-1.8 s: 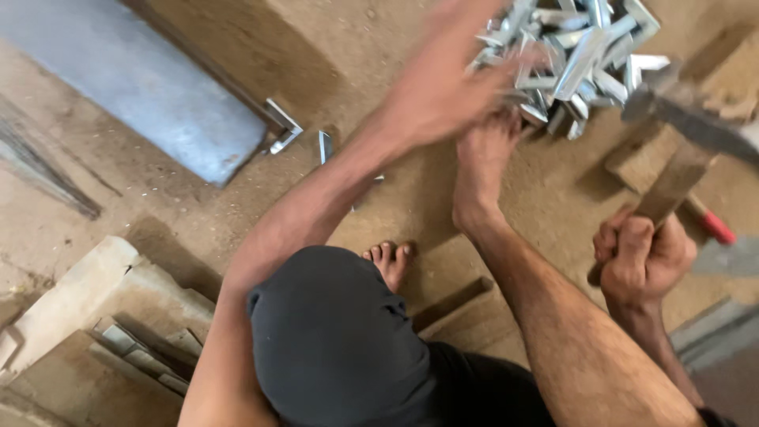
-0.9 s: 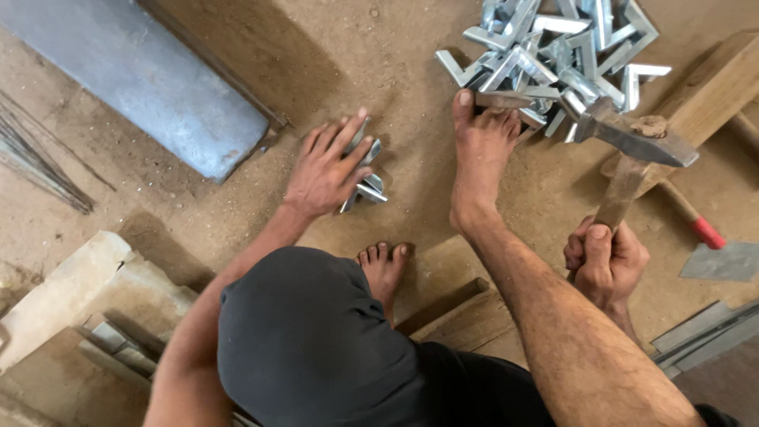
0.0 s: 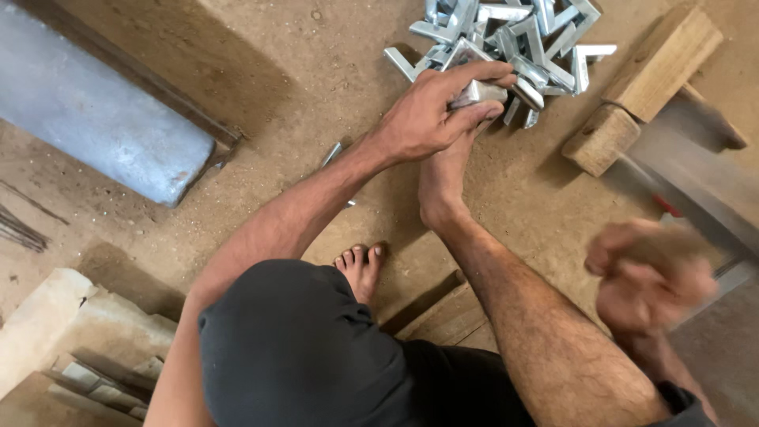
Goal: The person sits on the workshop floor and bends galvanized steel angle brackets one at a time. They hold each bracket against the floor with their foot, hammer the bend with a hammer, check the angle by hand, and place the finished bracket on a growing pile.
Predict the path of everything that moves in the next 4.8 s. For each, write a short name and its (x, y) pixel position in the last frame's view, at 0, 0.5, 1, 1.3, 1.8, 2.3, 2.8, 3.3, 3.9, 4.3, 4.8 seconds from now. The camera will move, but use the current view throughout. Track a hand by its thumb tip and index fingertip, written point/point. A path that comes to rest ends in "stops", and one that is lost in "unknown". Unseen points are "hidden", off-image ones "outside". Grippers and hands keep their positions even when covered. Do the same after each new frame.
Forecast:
steel hammer with wooden handle: (676, 213) (528, 153) (606, 176) (693, 297) (541, 144) (612, 162) (613, 166) (675, 248) (578, 219) (616, 162) (563, 144)
galvanized angle bracket: (478, 91) (469, 91) (467, 84) (473, 97) (466, 96) (488, 41) hidden hidden hidden hidden hidden
galvanized angle bracket: (333, 154) (333, 154) hidden hidden hidden (337, 186) (467, 86) (479, 92) (479, 91) (477, 105) (468, 94)
left hand: (493, 110)/(509, 65) (487, 110)/(506, 68) (480, 127)/(494, 62) (499, 108)/(502, 94) (492, 110)/(522, 74) (349, 139)/(323, 111) (464, 113)/(457, 83) (489, 105)/(502, 69) (484, 107)/(506, 71) (489, 135)/(500, 87) (489, 112)/(504, 83)
right hand: (616, 242)/(594, 241) (553, 197)/(570, 184) (585, 209)/(582, 210) (665, 298)/(636, 258) (553, 183)/(562, 192) (586, 205)/(569, 218) (585, 211)/(567, 218) (604, 218)/(596, 222) (558, 187)/(570, 187) (597, 210)/(588, 218) (561, 193)/(573, 195)

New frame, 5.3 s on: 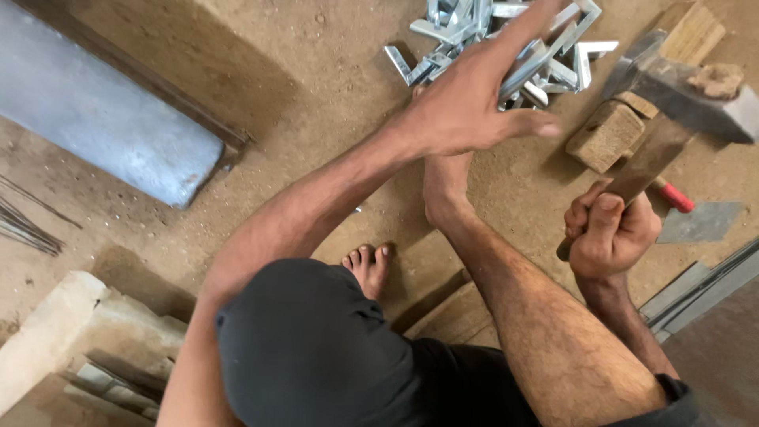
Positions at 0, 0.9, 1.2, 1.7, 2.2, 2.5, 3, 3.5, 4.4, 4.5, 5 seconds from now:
steel hammer with wooden handle: (655, 148) (636, 163) (697, 271) (553, 142) (657, 138) (720, 277) (553, 152) (544, 206) (523, 202) stops
galvanized angle bracket: (357, 210) (483, 94) (478, 91) (469, 89) (483, 114) (478, 92) (473, 94) (551, 44) hidden hidden hidden
pile of galvanized angle brackets: (504, 36) (504, 36) (504, 36) (504, 36) (504, 36) (504, 36) (504, 36) (504, 36) outside outside outside
left hand: (533, 110)/(538, 15) (503, 112)/(495, 85) (498, 111)/(507, 89) (494, 110)/(501, 79) (499, 134)/(507, 101) (498, 99)/(504, 85) (491, 109)/(505, 61) (551, 87)/outside unknown
right hand: (611, 204)/(586, 209) (483, 121)/(484, 114) (456, 111)/(467, 100) (559, 193)/(575, 191) (622, 206)/(601, 212) (645, 255)/(624, 217) (559, 185)/(578, 174) (549, 234)/(570, 224) (506, 59)/(537, 1) (479, 86)/(471, 48) (458, 108)/(457, 67)

